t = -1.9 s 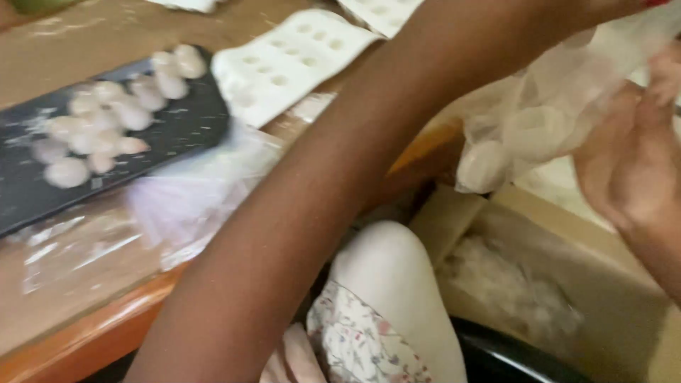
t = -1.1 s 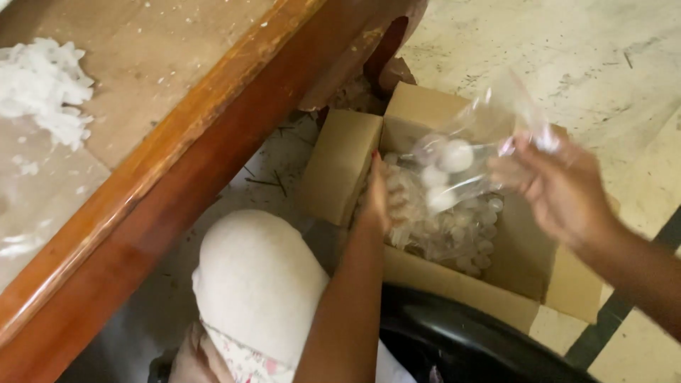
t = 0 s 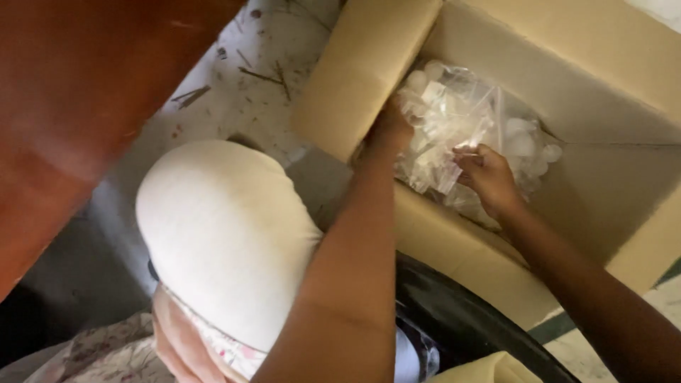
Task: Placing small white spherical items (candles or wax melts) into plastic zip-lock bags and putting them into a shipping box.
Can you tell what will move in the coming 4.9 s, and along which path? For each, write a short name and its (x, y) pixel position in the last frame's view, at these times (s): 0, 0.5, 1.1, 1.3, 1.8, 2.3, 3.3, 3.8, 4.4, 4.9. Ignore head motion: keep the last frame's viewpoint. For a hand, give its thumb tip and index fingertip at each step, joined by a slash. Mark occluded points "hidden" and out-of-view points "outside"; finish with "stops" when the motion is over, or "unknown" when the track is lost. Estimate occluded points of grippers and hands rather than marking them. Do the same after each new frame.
zip-lock bag filled with white candles: (452, 128) (437, 135) (427, 139) (422, 121) (366, 133) hidden hidden hidden hidden hidden
left hand: (410, 158)/(403, 137) (404, 148)/(412, 128) (404, 130)/(390, 112) (393, 141)/(392, 119) (339, 132)/(349, 99) unknown
right hand: (459, 158)/(456, 153) (444, 158)/(443, 150) (438, 155)/(466, 122) (428, 163)/(446, 123) unknown

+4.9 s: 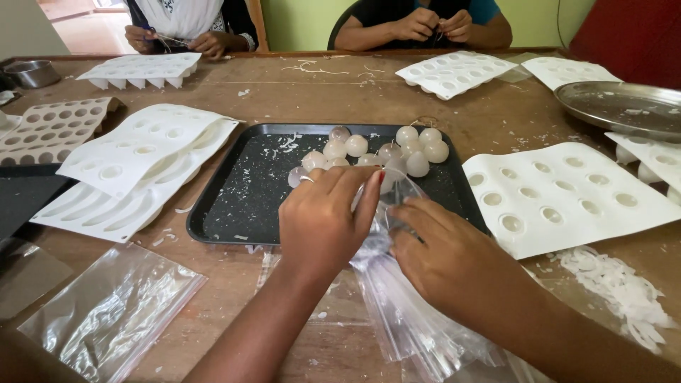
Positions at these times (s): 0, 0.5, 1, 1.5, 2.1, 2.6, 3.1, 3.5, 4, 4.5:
clear zip-lock bag: (385, 213) (398, 168) (421, 186) (420, 187) (425, 199) (439, 212) (322, 123) (296, 130) stops
small pink cone candle: (372, 214) (372, 214) (372, 214) (372, 214) (372, 214) (372, 214) (372, 214) (372, 214) (320, 227) (322, 231)
left hand: (378, 172)/(371, 173) (429, 237)/(445, 220) (435, 261)/(452, 254) (437, 245)/(449, 231) (418, 244)/(424, 231) (411, 240)/(418, 226) (274, 136)/(284, 126) (255, 152)/(267, 122) (259, 160)/(267, 126) (263, 160)/(273, 129)
right hand: (396, 254)/(404, 236) (402, 203)/(408, 155) (417, 202)/(410, 157) (405, 214)/(409, 160) (418, 237)/(403, 201) (423, 232)/(405, 211) (429, 185)/(419, 182) (385, 241)/(377, 232) (330, 238)/(324, 223) (368, 251)/(357, 243)

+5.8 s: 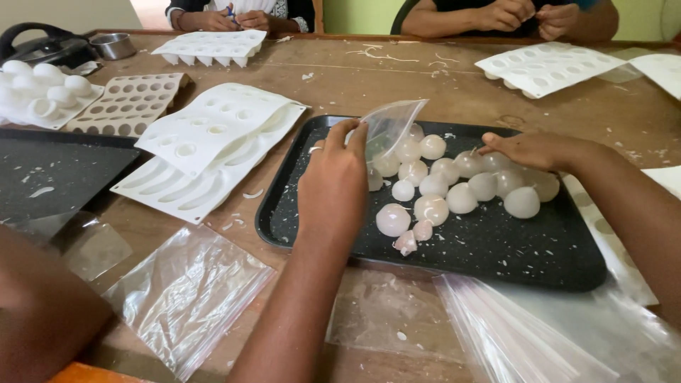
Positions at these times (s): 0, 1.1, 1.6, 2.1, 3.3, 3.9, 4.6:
clear zip-lock bag: (390, 128) (388, 133) (390, 133) (486, 160) (503, 157) (516, 199) (525, 245)
grey-brown drop-shaped candle: (412, 133) hidden hidden (582, 136) (520, 198) (490, 199) (459, 229)
left hand: (353, 163)/(362, 122) (354, 166)/(359, 130) (359, 167)/(364, 133) (428, 194)/(458, 149) (473, 221)/(509, 171) (534, 272)/(606, 245) (565, 330)/(627, 284)
right hand: (483, 137)/(481, 150) (436, 141)/(429, 125) (417, 166)/(409, 145) (629, 119)/(591, 112) (495, 220)/(514, 170) (490, 217)/(489, 178) (468, 242)/(465, 204)

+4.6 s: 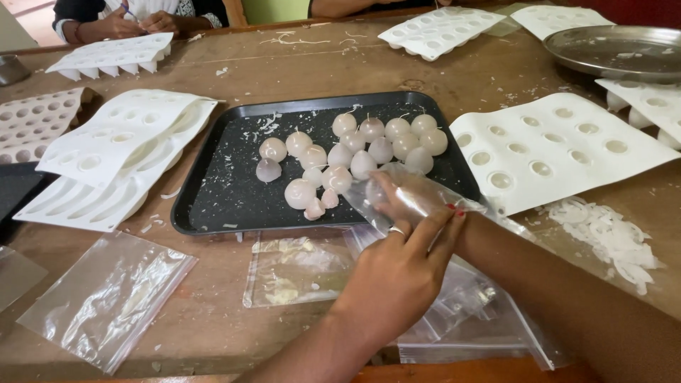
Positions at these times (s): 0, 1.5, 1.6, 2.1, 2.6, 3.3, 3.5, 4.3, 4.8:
clear zip-lock bag: (410, 197) (415, 193) (412, 195) (411, 191) (420, 211) (431, 197) (421, 201) (414, 189) (414, 188)
grey-brown drop-shaped candle: (369, 197) (378, 192) (384, 195) (375, 200) (385, 201) (390, 196) (389, 196) (385, 196) (383, 196)
white drop-shaped candle: (418, 161) (418, 161) (418, 161) (418, 161) (418, 164) (475, 130) (455, 181) (415, 178) (403, 177)
left hand: (427, 254)/(457, 206) (427, 251)/(452, 208) (422, 253)/(452, 206) (411, 228)/(437, 189) (433, 270)/(446, 257) (423, 228)/(431, 202) (416, 217)/(419, 185) (424, 217)/(434, 172) (438, 237)/(454, 193)
right hand: (378, 206)/(373, 174) (386, 202)/(385, 179) (390, 208)/(388, 188) (451, 233)/(432, 229) (423, 179)/(410, 153) (493, 145)/(464, 107) (464, 198)/(440, 164) (405, 200)/(408, 193) (403, 190)/(405, 209)

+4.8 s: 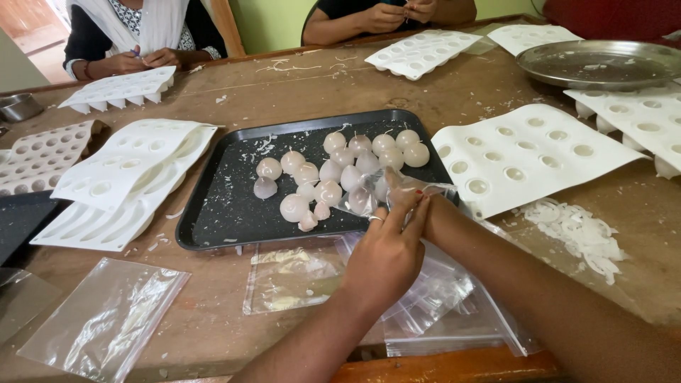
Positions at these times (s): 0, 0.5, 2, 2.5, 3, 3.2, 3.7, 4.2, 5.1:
clear zip-lock bag: (394, 194) (392, 196) (383, 217) (395, 218) (395, 219) (400, 220) (381, 216) (362, 223) (349, 217)
grey-brown drop-shaped candle: (362, 201) (356, 201) (348, 213) (358, 213) (358, 210) (361, 210) (352, 210) (344, 213) (342, 212)
white drop-shaped candle: (385, 185) (381, 181) (368, 207) (380, 205) (379, 201) (382, 199) (361, 199) hidden hidden
left hand: (413, 236)/(423, 195) (412, 239)/(424, 197) (376, 247)/(407, 235) (367, 270)/(393, 263) (371, 263)/(395, 260) (374, 260)/(397, 259) (373, 265)/(384, 265) (373, 271)/(377, 272) (379, 264)/(384, 265)
right hand: (386, 197)/(389, 215) (392, 201)/(392, 211) (450, 201)/(439, 203) (411, 213)/(400, 204) (436, 155)/(431, 149) (440, 154)/(435, 147) (351, 182)/(344, 167) (325, 193)/(322, 182) (277, 186)/(270, 179)

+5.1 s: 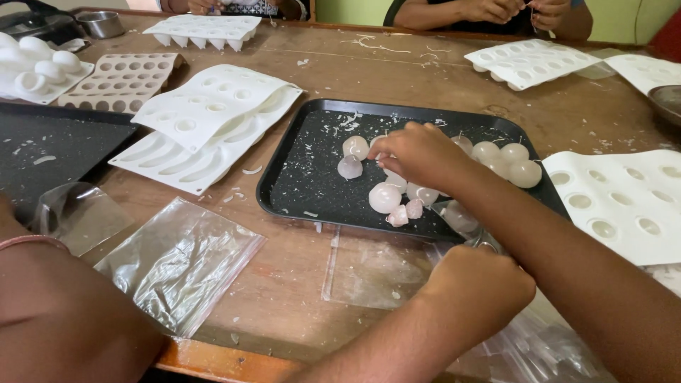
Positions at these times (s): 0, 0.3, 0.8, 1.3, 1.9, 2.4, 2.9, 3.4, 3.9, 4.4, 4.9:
clear zip-lock bag: (468, 226) (461, 236) (517, 229) (587, 241) (543, 223) (525, 227) (569, 192) (540, 209) (543, 211) (546, 219) (509, 222)
grey-brown drop-shaped candle: (460, 217) (468, 217) (484, 217) (494, 219) (508, 222) (513, 234) (519, 225) (525, 216) (520, 217) (508, 214) (489, 213)
white drop-shaped candle: hidden hidden (524, 211) (571, 224) (552, 212) (553, 224) hidden hidden hidden (542, 205) hidden
lavender drop-shaped candle: (350, 167) (356, 174) (503, 135) (581, 221) hidden hidden hidden hidden hidden hidden hidden
left hand: (499, 289)/(503, 292) (497, 298)/(503, 296) (505, 288)/(509, 290) (547, 247)/(570, 221) (559, 258)/(592, 230) (560, 290)/(600, 258) (577, 216)/(627, 187) (581, 247)/(615, 211) (577, 259)/(623, 215) (563, 266)/(595, 235) (544, 289)/(549, 289)
right hand: (378, 169)/(370, 159) (359, 185)/(351, 166) (538, 146)/(515, 114) (625, 255)/(601, 211) (545, 254)/(539, 240) (542, 253)/(534, 253) (552, 205)/(555, 198) (553, 227)/(552, 215) (539, 234)/(542, 225) (616, 284)/(597, 271) (438, 167)/(431, 164)

